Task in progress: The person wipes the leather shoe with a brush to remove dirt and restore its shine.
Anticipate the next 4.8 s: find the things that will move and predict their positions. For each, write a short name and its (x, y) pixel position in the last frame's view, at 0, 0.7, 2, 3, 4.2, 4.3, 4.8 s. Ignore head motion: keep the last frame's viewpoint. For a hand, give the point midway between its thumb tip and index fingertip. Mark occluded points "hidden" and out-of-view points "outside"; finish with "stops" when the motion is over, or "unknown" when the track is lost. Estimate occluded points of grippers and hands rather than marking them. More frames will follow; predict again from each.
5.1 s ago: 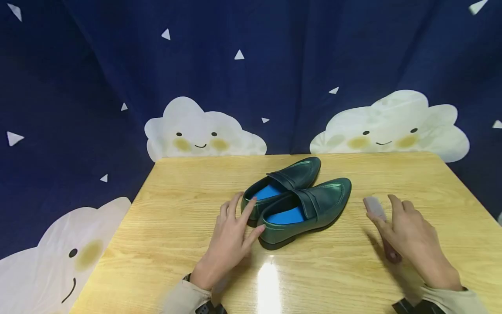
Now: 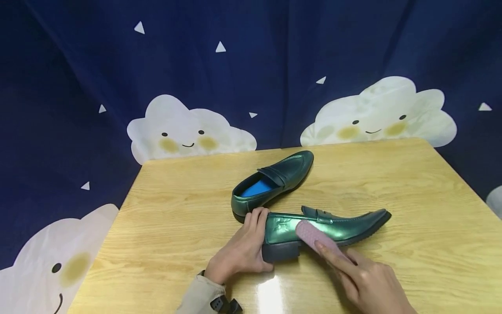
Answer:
pink shoe brush: (320, 241) (348, 230) (354, 230) (357, 230) (362, 232) (359, 233) (369, 228)
right hand: (330, 255) (351, 249) (360, 251) (362, 251) (369, 250) (368, 251) (376, 243)

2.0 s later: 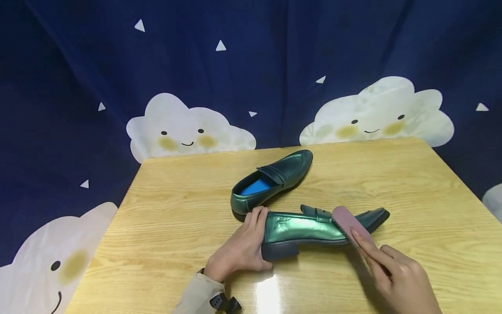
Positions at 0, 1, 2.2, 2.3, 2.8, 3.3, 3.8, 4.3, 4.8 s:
pink shoe brush: (353, 229) (356, 228) (360, 230) (357, 231) (368, 227) (392, 209) (380, 218) (345, 239) (369, 220)
right hand: (358, 249) (361, 249) (368, 248) (367, 248) (374, 241) (398, 220) (383, 232) (353, 256) (375, 235)

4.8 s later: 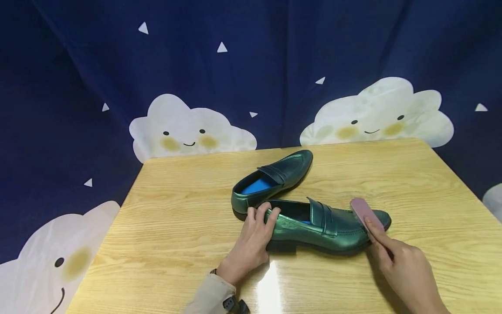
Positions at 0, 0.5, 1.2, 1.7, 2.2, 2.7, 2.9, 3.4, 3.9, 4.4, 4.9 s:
green leather loafer: (325, 229) (326, 235) (332, 238) (332, 239) (332, 237) (331, 237) (332, 237) (330, 236) (327, 239) (335, 225) (332, 209)
pink shoe brush: (368, 219) (380, 226) (370, 221) (358, 226) (380, 227) (386, 227) (390, 229) (348, 236) (343, 239) (329, 239) (396, 214)
left hand: (274, 228) (288, 237) (299, 238) (300, 238) (300, 237) (300, 237) (300, 236) (301, 236) (298, 236) (299, 228) (303, 214)
right hand: (375, 233) (387, 240) (381, 232) (368, 239) (386, 241) (394, 237) (396, 239) (354, 243) (352, 249) (338, 252) (402, 226)

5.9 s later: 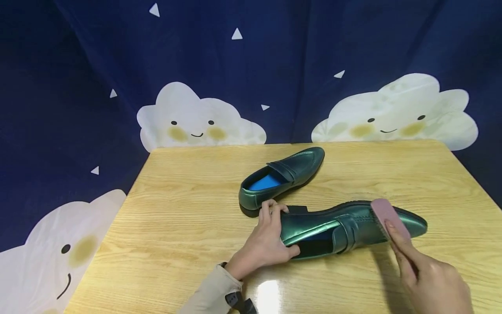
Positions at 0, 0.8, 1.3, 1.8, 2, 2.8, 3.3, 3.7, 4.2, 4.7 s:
green leather loafer: (345, 227) (347, 234) (346, 243) (349, 243) (342, 243) (348, 244) stops
pink shoe brush: (391, 222) (384, 229) (311, 255) (331, 248) (362, 238) (318, 251) (299, 251) (298, 267) (298, 268) (312, 254)
left hand: (295, 228) (297, 231) (296, 241) (296, 242) stops
right hand: (393, 235) (385, 242) (311, 273) (342, 265) (369, 256) (320, 268) (303, 265) (303, 281) (305, 281) (316, 272)

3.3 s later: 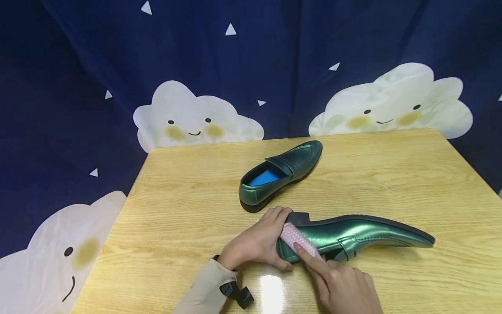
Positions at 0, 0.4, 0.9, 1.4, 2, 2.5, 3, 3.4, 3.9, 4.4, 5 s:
pink shoe brush: (300, 243) (299, 259) (300, 260) (313, 246) (315, 245) (331, 237) (372, 223) (335, 237) (298, 258) (349, 227) (442, 218)
left hand: (294, 237) (294, 237) (294, 238) (295, 238) (295, 238) (296, 237) (295, 237) (296, 238) (294, 238) (295, 236) (288, 225)
right hand: (305, 257) (305, 272) (307, 272) (317, 263) (319, 263) (341, 255) (374, 239) (339, 255) (300, 271) (359, 242) (449, 229)

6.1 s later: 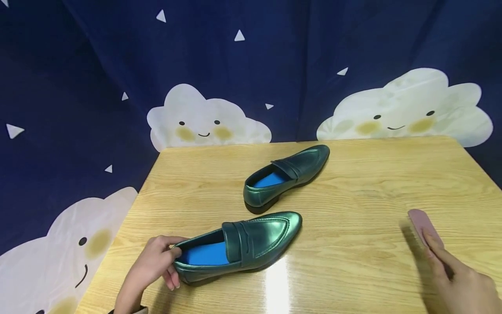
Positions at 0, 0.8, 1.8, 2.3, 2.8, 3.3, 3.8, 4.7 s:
green leather loafer: (239, 247) (170, 208) (209, 191) stops
green leather loafer: (287, 176) (287, 176) (287, 176) (291, 173) (318, 210) (337, 222) stops
pink shoe brush: (426, 232) (414, 236) (404, 239) (402, 241) (388, 220) (324, 224) (303, 209) (297, 219)
left hand: (189, 246) (129, 231) (194, 184) (259, 177) (276, 193) (287, 200) (289, 222) (283, 221)
right hand: (435, 240) (425, 242) (415, 248) (411, 250) (396, 237) (336, 240) (311, 223) (303, 230)

